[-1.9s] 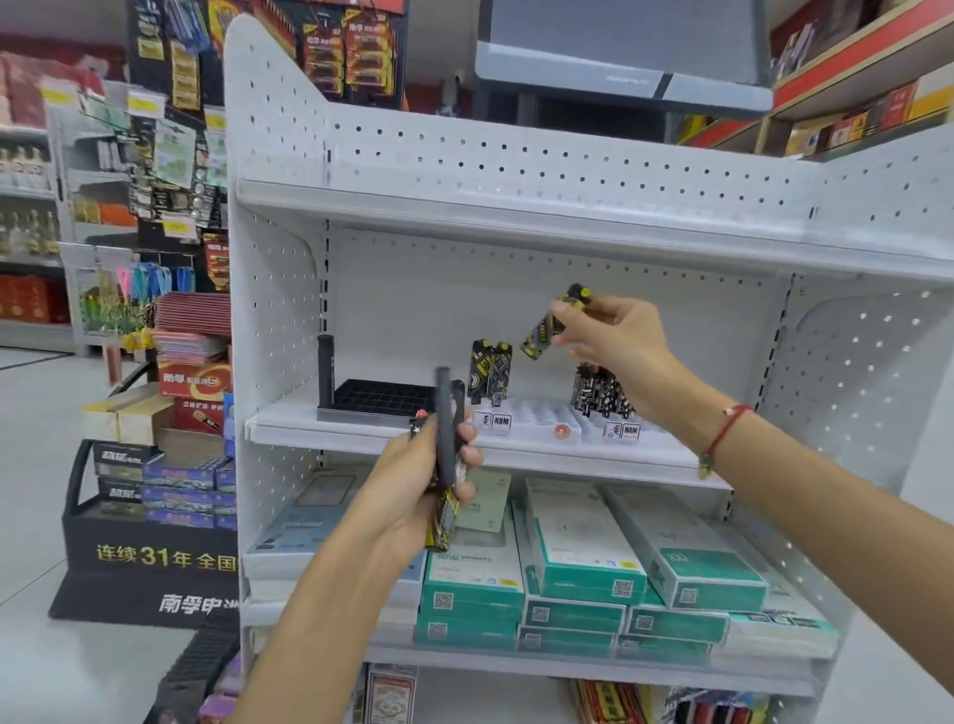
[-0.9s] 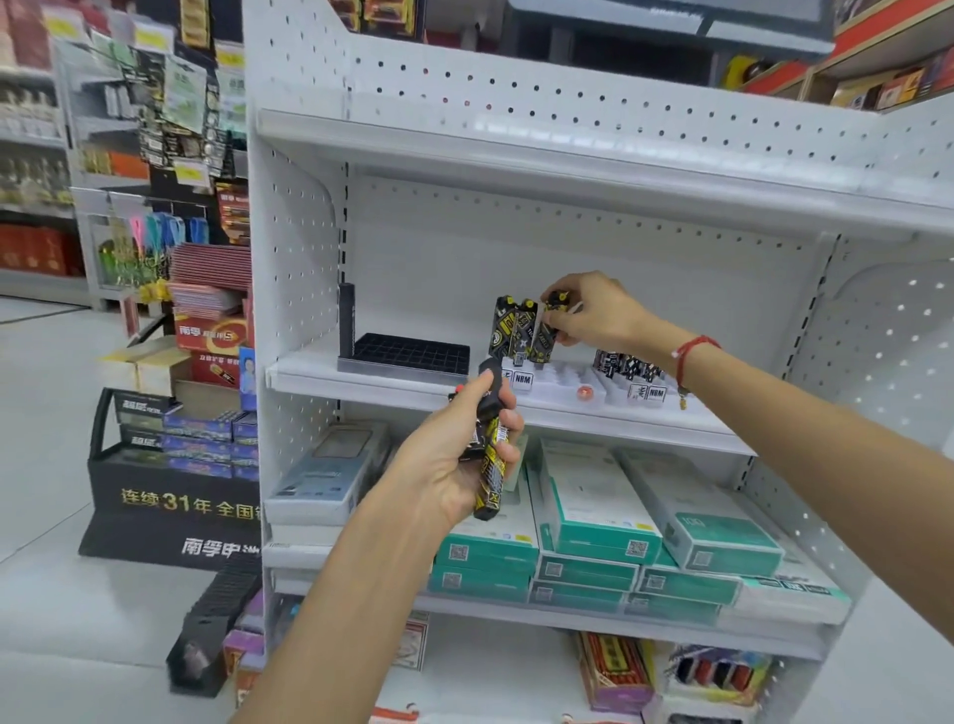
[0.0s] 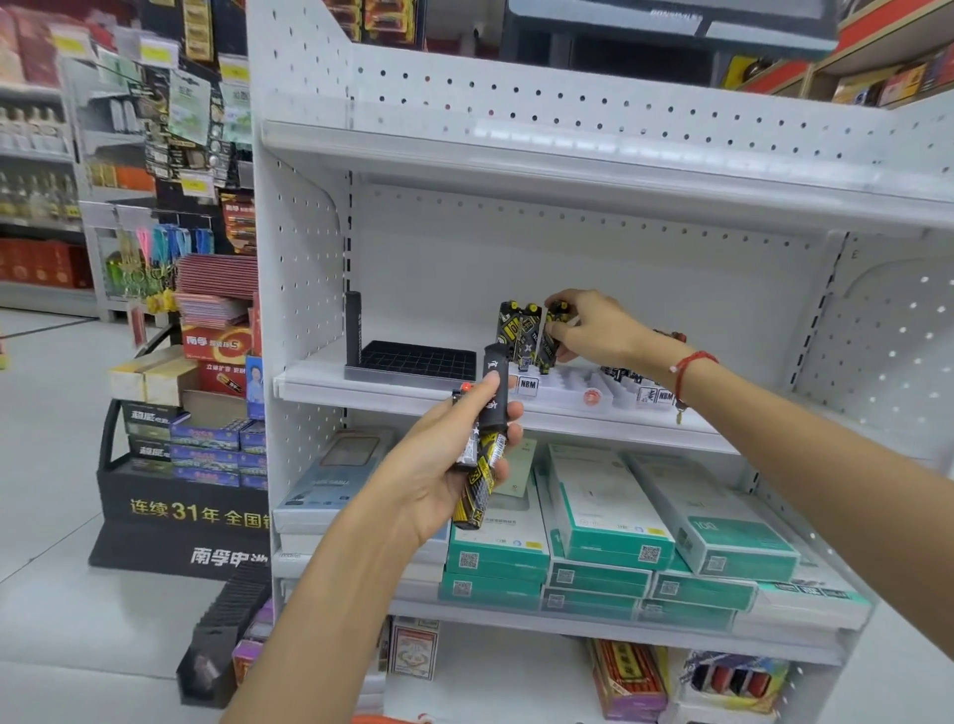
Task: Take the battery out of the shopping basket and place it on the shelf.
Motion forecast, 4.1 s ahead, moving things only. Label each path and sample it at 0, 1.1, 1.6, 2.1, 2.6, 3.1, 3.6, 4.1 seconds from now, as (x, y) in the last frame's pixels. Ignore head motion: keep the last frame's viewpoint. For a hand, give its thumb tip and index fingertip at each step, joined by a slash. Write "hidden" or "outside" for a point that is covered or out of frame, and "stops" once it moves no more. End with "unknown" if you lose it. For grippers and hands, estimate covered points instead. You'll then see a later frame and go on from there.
plain black lighter: (495, 388) (400, 307) (373, 317) (363, 324) stops
yellow-black patterned lighter: (475, 487) (283, 439) (286, 437) (308, 413) (332, 386) (447, 430) (584, 314) (572, 341)
black-white patterned lighter: (464, 428) (249, 369) (250, 374) (267, 354) (299, 372) (421, 404) (438, 398) (462, 400)
left hand: (505, 373)/(522, 386) (282, 336)/(304, 331) (282, 340)/(303, 336) (295, 320)/(319, 318) (318, 313)/(326, 311) (419, 340)/(445, 333) (431, 344)/(451, 366) (462, 353)/(475, 374)
right hand: (549, 321)/(543, 301) (397, 287)/(411, 282) (363, 299)/(377, 290) (360, 308)/(342, 283) (401, 321)/(380, 245) (444, 427)/(439, 443) (573, 327)/(583, 312) (568, 339)/(560, 332)

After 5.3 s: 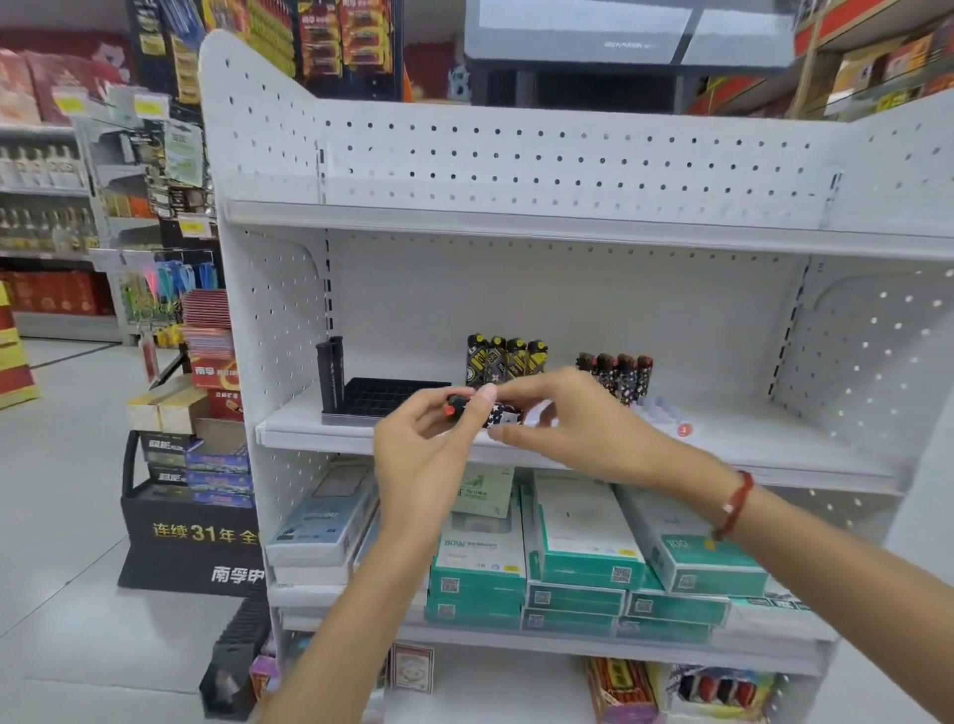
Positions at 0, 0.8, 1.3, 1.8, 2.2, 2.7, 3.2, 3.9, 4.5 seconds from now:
black-white patterned lighter: (486, 411) (663, 379) (649, 379) (641, 383) stops
left hand: (491, 387)/(481, 385) (604, 426)/(593, 391) (621, 434)/(612, 396) (617, 445)/(613, 396) (537, 646)/(538, 646) outside outside outside outside
right hand: (483, 423)/(464, 391) (651, 395)/(643, 378) (634, 379)/(650, 363) (641, 385)/(663, 364) (619, 710)/(610, 693) outside outside outside outside

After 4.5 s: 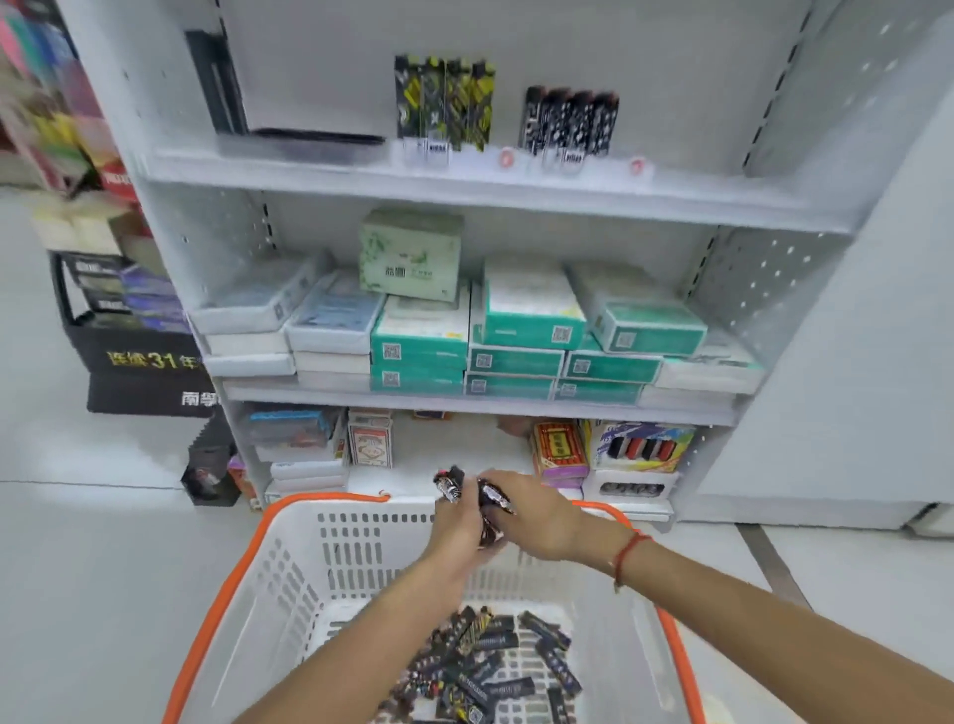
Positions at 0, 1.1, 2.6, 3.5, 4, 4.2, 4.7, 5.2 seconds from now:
black-white patterned lighter: (496, 499) (565, 322) (633, 123) (619, 120) stops
plain black lighter: hidden (520, 358) (429, 150) (387, 66) (253, 84) (249, 80) (232, 79) (185, 27)
plain black lighter: hidden (492, 378) (408, 190) (342, 151) (186, 165) (191, 167) (175, 157) (241, 166)
black-white patterned lighter: (449, 487) (472, 343) (370, 155) (302, 122) (126, 136) (131, 137) (116, 129) (195, 119)
left hand: (470, 480)/(487, 498) (513, 339)/(525, 338) (406, 130)/(414, 129) (339, 94)/(338, 102) (154, 105)/(166, 127) (161, 110)/(171, 126) (152, 101)/(161, 112) (235, 107)/(249, 121)
right hand: (486, 503)/(471, 490) (536, 312)/(521, 307) (620, 125)/(621, 92) (392, 47)/(376, 69) (253, 61)/(260, 39) (242, 56)/(254, 32) (220, 50)/(236, 48) (216, 61)/(204, 79)

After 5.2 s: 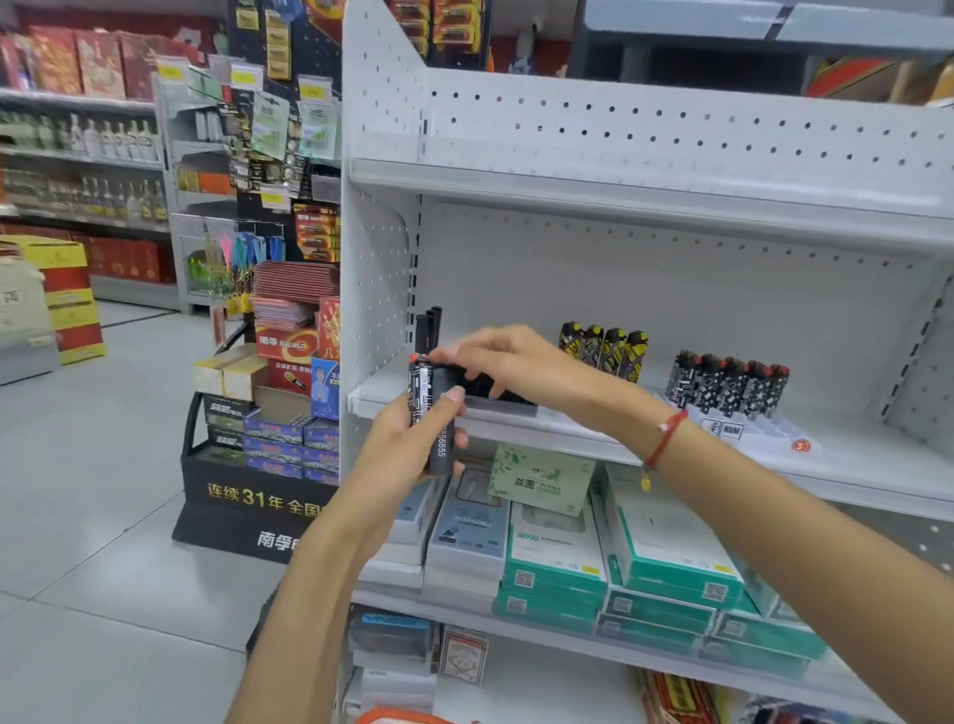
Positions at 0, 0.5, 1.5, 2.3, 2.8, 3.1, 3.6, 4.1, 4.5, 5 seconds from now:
plain black lighter: (441, 419) (500, 334) (432, 322) (439, 320) (438, 330) stops
black-white patterned lighter: (422, 391) (388, 413) (386, 415) (379, 418) (379, 417) (434, 408) (597, 375) (704, 376) (689, 380) (686, 381)
black-white patterned lighter: hidden hidden hidden hidden hidden hidden (531, 424) (581, 443) (615, 446) (721, 438)
left hand: (456, 384)/(462, 392) (418, 379)/(429, 382) (409, 378)/(414, 385) (406, 380)/(412, 385) (405, 377)/(409, 383) (468, 398)/(474, 403) (570, 422)/(559, 390) (575, 400)/(592, 395) (606, 413)/(611, 389) (697, 434)/(697, 406)
right hand: (448, 349)/(429, 354) (523, 307)/(524, 296) (442, 308)/(430, 298) (436, 310)/(438, 296) (452, 319)/(437, 302) (431, 339)/(422, 354) (616, 345)/(608, 345) (694, 359)/(724, 361) (671, 364)/(702, 358) (681, 454)/(668, 400)

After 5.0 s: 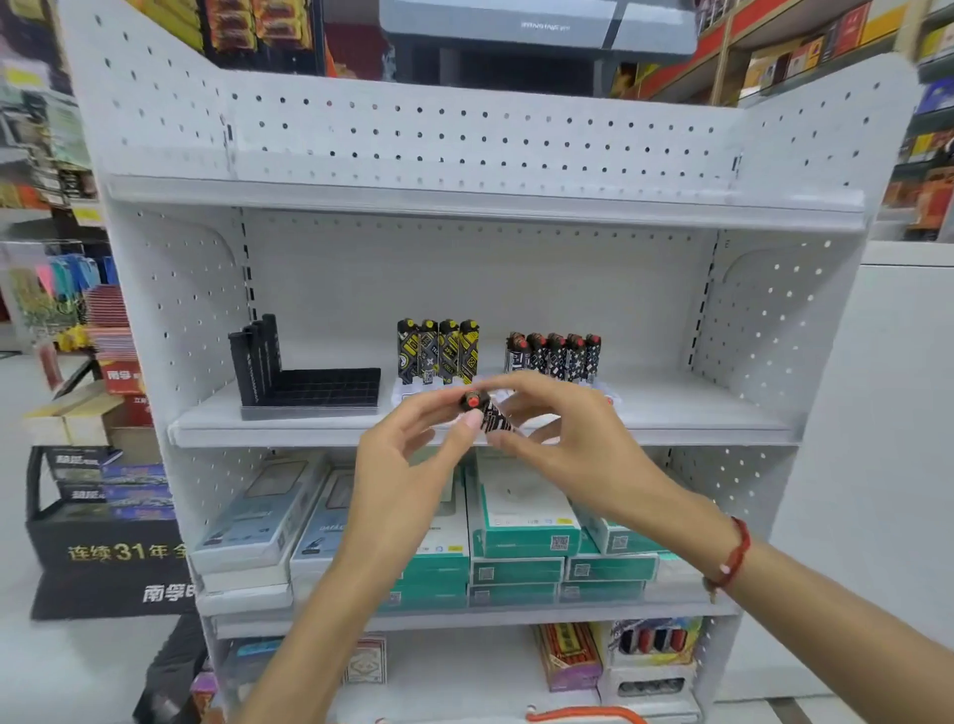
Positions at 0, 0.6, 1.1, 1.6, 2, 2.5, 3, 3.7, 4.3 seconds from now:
black-white patterned lighter: (489, 413) (540, 361) (543, 360) (546, 362) (541, 363) stops
left hand: (482, 412)/(479, 387) (540, 382)/(528, 327) (545, 393)/(528, 325) (545, 393)/(531, 326) (544, 393)/(526, 326) (536, 391)/(523, 325) (500, 572)/(494, 550) outside outside
right hand: (484, 431)/(467, 383) (544, 356)/(538, 334) (552, 354)/(551, 338) (544, 348)/(557, 342) (542, 351)/(545, 342) (533, 350)/(523, 331) (564, 598)/(547, 589) outside outside

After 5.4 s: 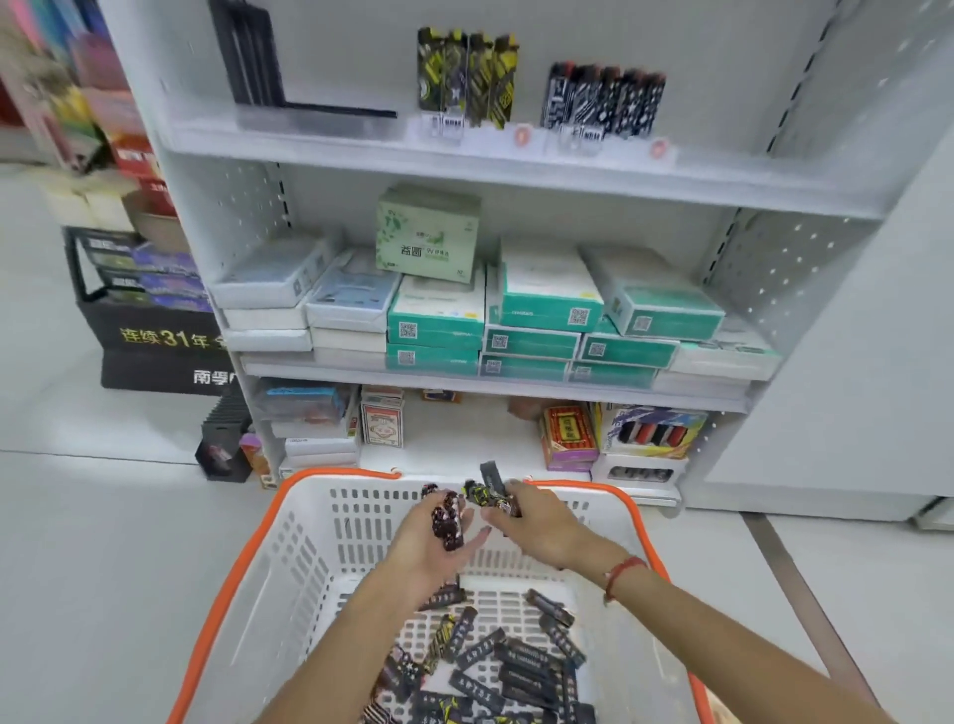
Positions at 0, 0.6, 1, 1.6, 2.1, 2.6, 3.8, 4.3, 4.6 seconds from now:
yellow-black patterned lighter: (483, 496) (541, 437) (572, 296) (499, 25) (439, 70) (429, 71) (417, 36) (417, 36) hidden
plain black lighter: (498, 487) (477, 412) (465, 322) (368, 132) (350, 156) (345, 144) (432, 135) (459, 125) (333, 53)
bunch of patterned lighters: (446, 518) (457, 417) (440, 315) (343, 140) (326, 166) (317, 154) (398, 144) (297, 147) (164, 138)
left hand: (459, 495)/(465, 497) (472, 379)/(477, 398) (474, 274)/(475, 293) (363, 65)/(362, 91) (335, 90)/(342, 119) (330, 80)/(340, 103) (448, 73)/(437, 102) (319, 79)/(309, 100) (175, 63)/(171, 75)
right hand: (480, 502)/(491, 506) (499, 404)/(492, 372) (567, 275)/(545, 299) (500, 29)/(500, 15) (427, 73)/(429, 61) (418, 64)/(425, 27) (433, 177)/(437, 177) (478, 131)/(473, 123) (355, 3)/(351, 15)

